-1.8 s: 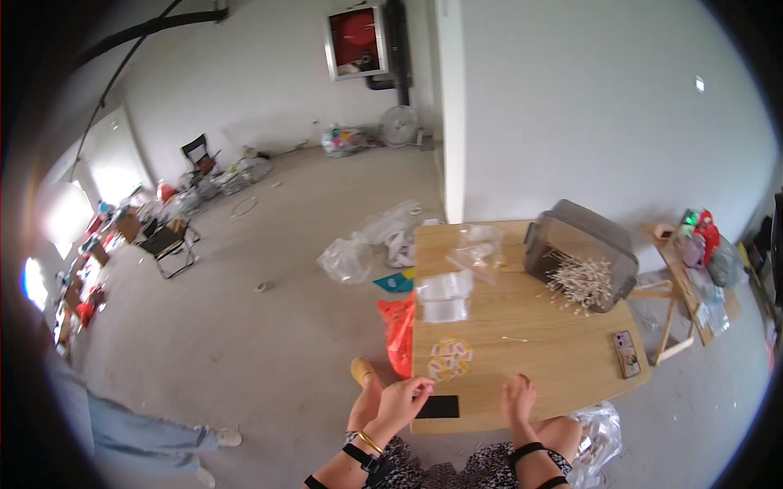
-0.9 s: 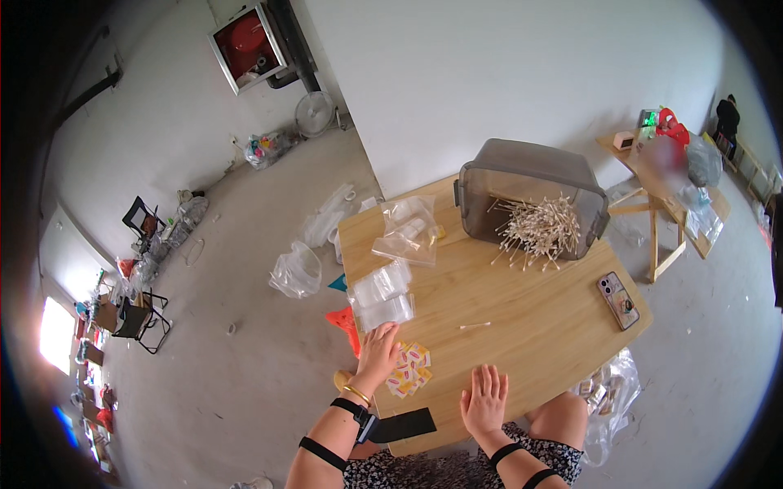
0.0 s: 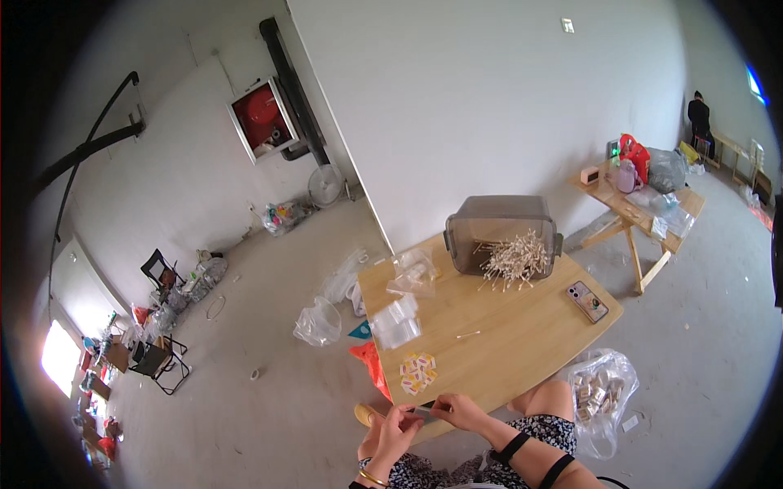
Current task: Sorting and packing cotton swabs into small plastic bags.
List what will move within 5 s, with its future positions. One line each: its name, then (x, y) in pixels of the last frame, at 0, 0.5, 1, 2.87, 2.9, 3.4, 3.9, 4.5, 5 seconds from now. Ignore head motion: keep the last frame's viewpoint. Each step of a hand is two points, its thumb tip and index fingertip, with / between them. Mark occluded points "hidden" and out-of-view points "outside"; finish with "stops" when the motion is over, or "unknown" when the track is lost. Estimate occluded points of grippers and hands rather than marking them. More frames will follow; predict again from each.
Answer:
small clear plastic bag: (423, 417) (415, 431) (410, 431) (404, 429) (404, 429) (404, 421) (394, 423) stops
left hand: (421, 421)/(414, 408) (406, 433)/(403, 433) (415, 442)/(406, 444) (406, 444)/(394, 420) (407, 443)/(395, 419) (426, 431)/(408, 402) (445, 427)/(429, 406) (480, 410)/(472, 390) (479, 413)/(473, 392)
right hand: (431, 414)/(433, 412) (423, 428)/(431, 432) (413, 428)/(411, 434) (447, 446)/(450, 450) (447, 447)/(450, 450) (447, 447)/(449, 451) (460, 414)/(462, 416) (509, 316)/(512, 314) (518, 267)/(510, 256)

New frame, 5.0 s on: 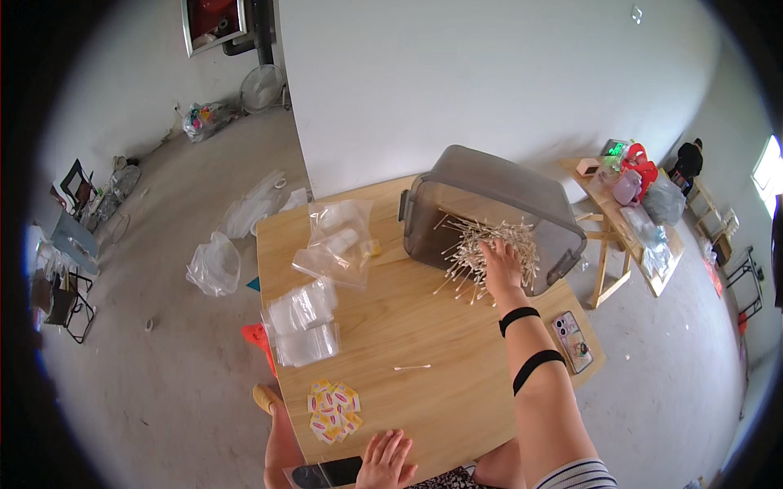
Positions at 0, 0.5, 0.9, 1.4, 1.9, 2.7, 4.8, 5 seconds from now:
bunch of cotton swabs: hidden (487, 261) (447, 337) (423, 348) (418, 359) (422, 399) (429, 406) (431, 410)
left hand: (416, 464)/(410, 439) (417, 466)/(410, 441) (417, 460)/(409, 435) (418, 459)/(410, 435) (419, 460)/(412, 435) (418, 459)/(416, 435) (427, 419)/(422, 391) (432, 430)/(426, 398)
right hand: (491, 262)/(483, 243) (481, 262)/(479, 256) (432, 338)/(429, 329) (447, 379)/(436, 331) (426, 369)/(413, 350) (451, 407)/(446, 379) (483, 384)/(486, 381) (449, 378)/(451, 375)

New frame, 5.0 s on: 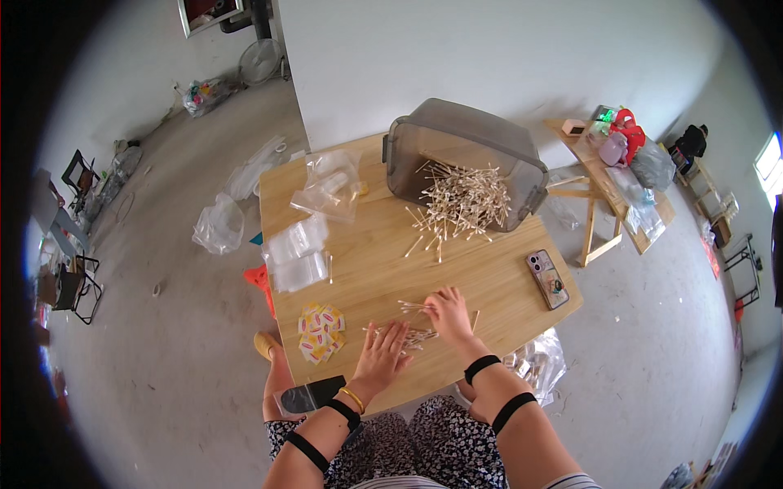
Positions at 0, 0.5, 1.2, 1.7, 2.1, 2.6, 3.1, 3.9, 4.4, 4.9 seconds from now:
bunch of cotton swabs: (410, 337) (401, 335) (396, 339) (397, 345) (405, 336) (407, 338) (401, 339) (397, 338) stops
left hand: (411, 358)/(405, 325) (405, 354)/(385, 307) (406, 355)/(386, 318) (407, 357)/(393, 327) (407, 358)/(384, 314) (409, 359)/(387, 316) (408, 355)/(385, 314) (403, 357)/(388, 316) (388, 355)/(379, 335) (388, 349)/(384, 315)
right hand: (428, 309)/(428, 305) (468, 319)/(476, 309) (385, 298)/(380, 296) (349, 273)/(346, 272) (408, 303)/(412, 296) (425, 248)/(443, 242) (412, 315)/(410, 308) (428, 335)/(428, 326) (404, 360)/(407, 351) (405, 360)/(407, 351)

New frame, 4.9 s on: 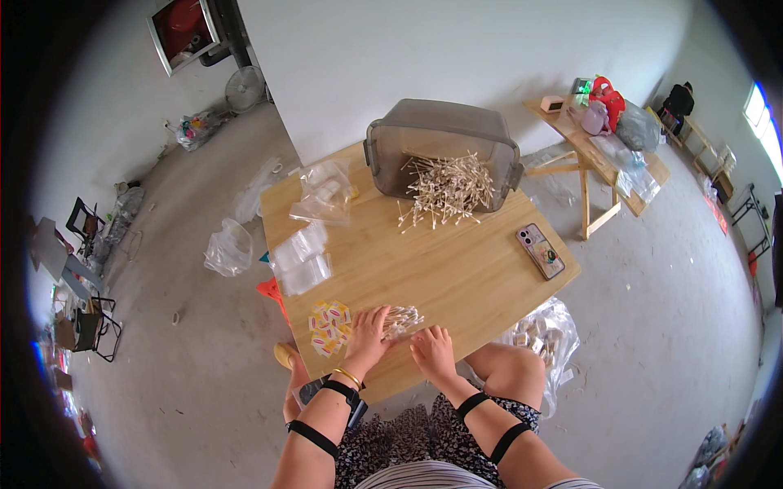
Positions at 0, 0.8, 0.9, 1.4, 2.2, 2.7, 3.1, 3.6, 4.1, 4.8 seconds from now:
left hand: (395, 337)/(388, 305) (404, 344)/(391, 312) (400, 345)/(387, 310) (413, 337)/(386, 304) (411, 339)/(383, 297) (413, 356)/(388, 315) (411, 341)/(386, 300) (412, 339)/(389, 302) (408, 322)/(388, 285) (407, 323)/(389, 290)
right hand: (414, 346)/(414, 337) (413, 319)/(411, 302) (432, 316)/(434, 300) (427, 319)/(429, 304) stops

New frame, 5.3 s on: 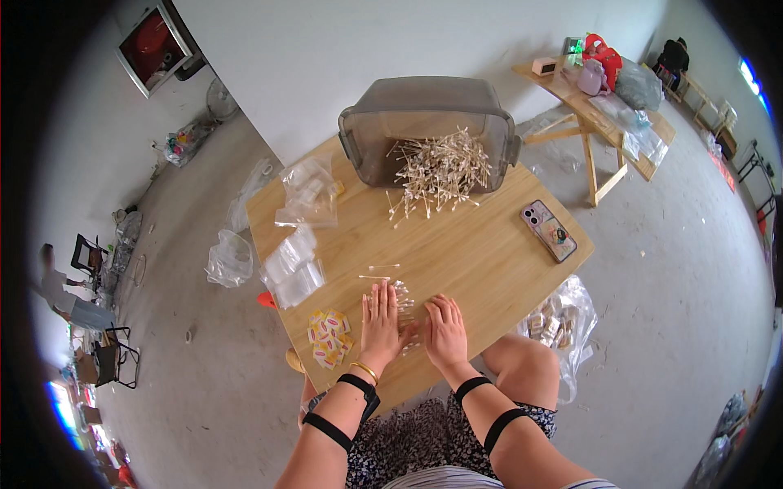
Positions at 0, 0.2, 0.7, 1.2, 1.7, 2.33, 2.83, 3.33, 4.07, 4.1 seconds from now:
right hand: (428, 319)/(429, 302) (429, 317)/(429, 302) (428, 319)/(429, 303) (428, 320)/(429, 303) (425, 318)/(427, 303) (431, 318)/(430, 302) (419, 330)/(416, 313) (421, 312)/(418, 293) (435, 307)/(432, 287) (439, 308)/(436, 289)

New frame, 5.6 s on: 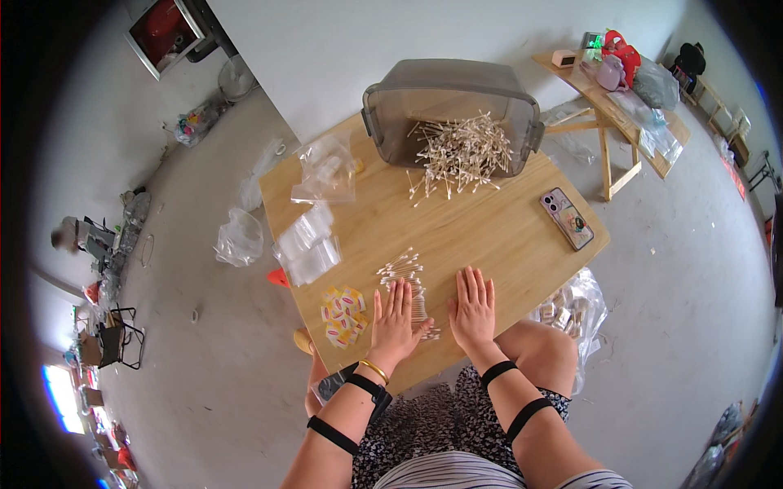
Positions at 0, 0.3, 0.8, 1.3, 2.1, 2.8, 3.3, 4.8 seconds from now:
left hand: (433, 320)/(405, 283) (421, 310)/(402, 276) (404, 301)/(399, 301) (420, 305)/(407, 272) unknown

